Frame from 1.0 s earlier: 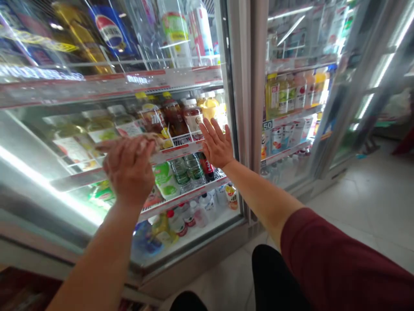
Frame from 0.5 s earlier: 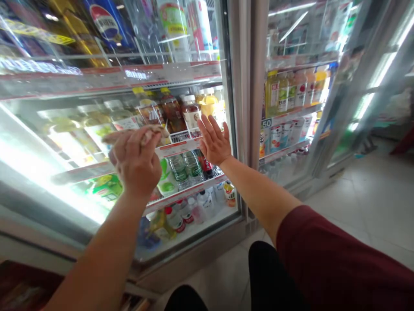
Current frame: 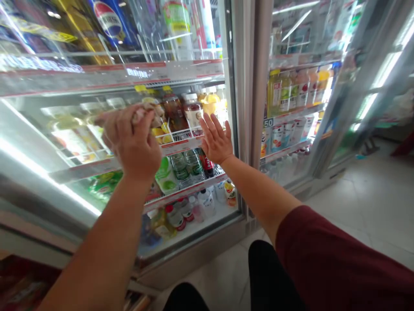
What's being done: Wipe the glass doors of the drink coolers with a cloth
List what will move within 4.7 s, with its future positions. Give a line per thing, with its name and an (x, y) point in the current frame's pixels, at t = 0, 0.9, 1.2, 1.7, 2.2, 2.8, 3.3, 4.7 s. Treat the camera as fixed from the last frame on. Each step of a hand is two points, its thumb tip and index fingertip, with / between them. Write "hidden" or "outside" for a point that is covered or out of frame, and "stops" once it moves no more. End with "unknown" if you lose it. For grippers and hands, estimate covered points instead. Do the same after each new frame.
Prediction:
beige cleaning cloth: (129, 117) (90, 133) (120, 167) (99, 171) (74, 171) (61, 152) (107, 139) (148, 122)
left hand: (156, 136)/(159, 120) (118, 150)/(116, 132) (133, 169)/(139, 158) (117, 178)/(121, 163) (100, 184)/(95, 164) (99, 173)/(78, 149) (129, 156)/(126, 136) (169, 143)/(170, 124)

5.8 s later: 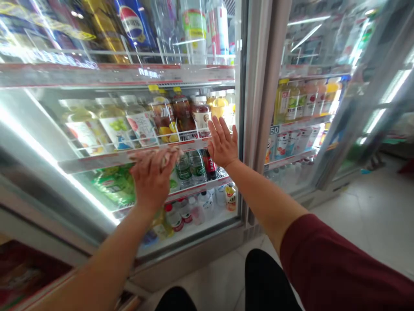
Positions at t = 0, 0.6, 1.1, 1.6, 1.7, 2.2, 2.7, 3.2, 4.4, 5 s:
beige cleaning cloth: (157, 155) (117, 152) (96, 165) (97, 181) (101, 184) (117, 196) (123, 184) (131, 151) (176, 165) (185, 143)
left hand: (164, 161)/(169, 147) (142, 169)/(146, 154) (118, 175)/(121, 159) (116, 187)/(112, 175) unknown
right hand: (210, 141)/(206, 123) (211, 141)/(208, 124) (211, 141)/(208, 123) (211, 142)/(208, 123) (211, 142)/(208, 123) (211, 142)/(209, 122) (211, 142)/(208, 122) (211, 141)/(206, 123) (210, 141)/(206, 124) (186, 162)/(169, 154)

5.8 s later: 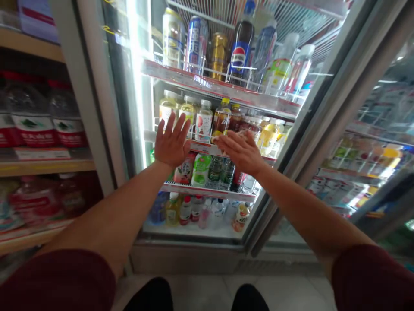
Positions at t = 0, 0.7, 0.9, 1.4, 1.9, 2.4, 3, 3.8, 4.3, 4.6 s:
beige cleaning cloth: (236, 138) (235, 118) (233, 123) (238, 117) (260, 114) (247, 123) (229, 144) (253, 152) (260, 154) (275, 138)
right hand: (230, 148)/(218, 137) (227, 136)/(215, 120) (227, 138)/(211, 124) (230, 136)/(218, 119) (248, 130)/(242, 110) (235, 137)/(227, 117) (226, 157)/(208, 152) (247, 159)/(235, 151) (252, 163)/(240, 155) (261, 147)/(260, 130)

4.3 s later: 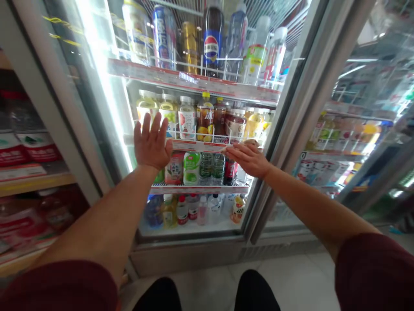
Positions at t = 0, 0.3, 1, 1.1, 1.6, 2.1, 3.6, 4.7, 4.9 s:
beige cleaning cloth: (245, 146) (257, 128) (217, 122) (222, 104) (214, 109) (207, 123) (215, 123) (242, 125) (237, 134)
right hand: (239, 155)/(224, 149) (244, 139)/(241, 121) (214, 138)/(195, 125) (216, 128)/(199, 108) (207, 128)/(191, 114) (201, 137)/(183, 127) (210, 138)/(194, 131) (234, 138)/(221, 124) (232, 145)/(217, 136)

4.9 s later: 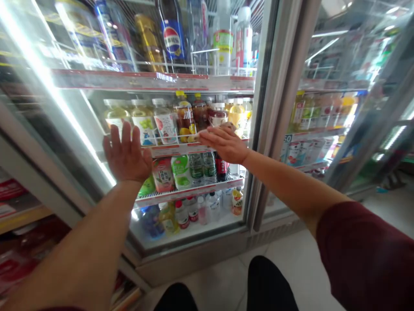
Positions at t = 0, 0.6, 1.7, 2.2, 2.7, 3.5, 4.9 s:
beige cleaning cloth: (219, 130) (240, 109) (187, 139) (174, 118) (170, 97) (166, 103) (143, 83)
left hand: (150, 151)/(136, 127) (151, 150)/(136, 127) (152, 150)/(138, 128) (152, 150)/(140, 127) (149, 151)/(138, 129) (114, 119)/(81, 91) (112, 118)/(81, 90)
right hand: (216, 142)/(198, 136) (233, 126)/(222, 112) (189, 147)/(171, 142) (173, 132)/(149, 123) (169, 115)/(147, 106) (168, 121)/(144, 111) (139, 115)/(135, 123)

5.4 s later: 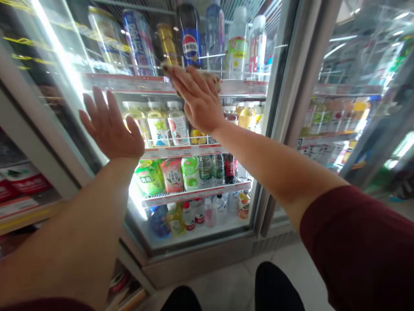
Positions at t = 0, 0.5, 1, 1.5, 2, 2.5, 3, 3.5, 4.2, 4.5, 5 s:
beige cleaning cloth: (194, 77) (201, 98) (215, 102) (233, 97) (251, 90) (258, 95) (232, 97) (199, 89) (171, 118) (183, 79) (192, 124)
right hand: (187, 103)/(165, 91) (199, 117)/(177, 101) (215, 117)/(195, 103) (229, 110)/(212, 95) (245, 105)/(234, 88) (252, 113)/(245, 96) (229, 115)/(214, 100) (195, 113)/(173, 94) (174, 133)/(145, 118) (177, 103)/(160, 83) (192, 144)/(168, 133)

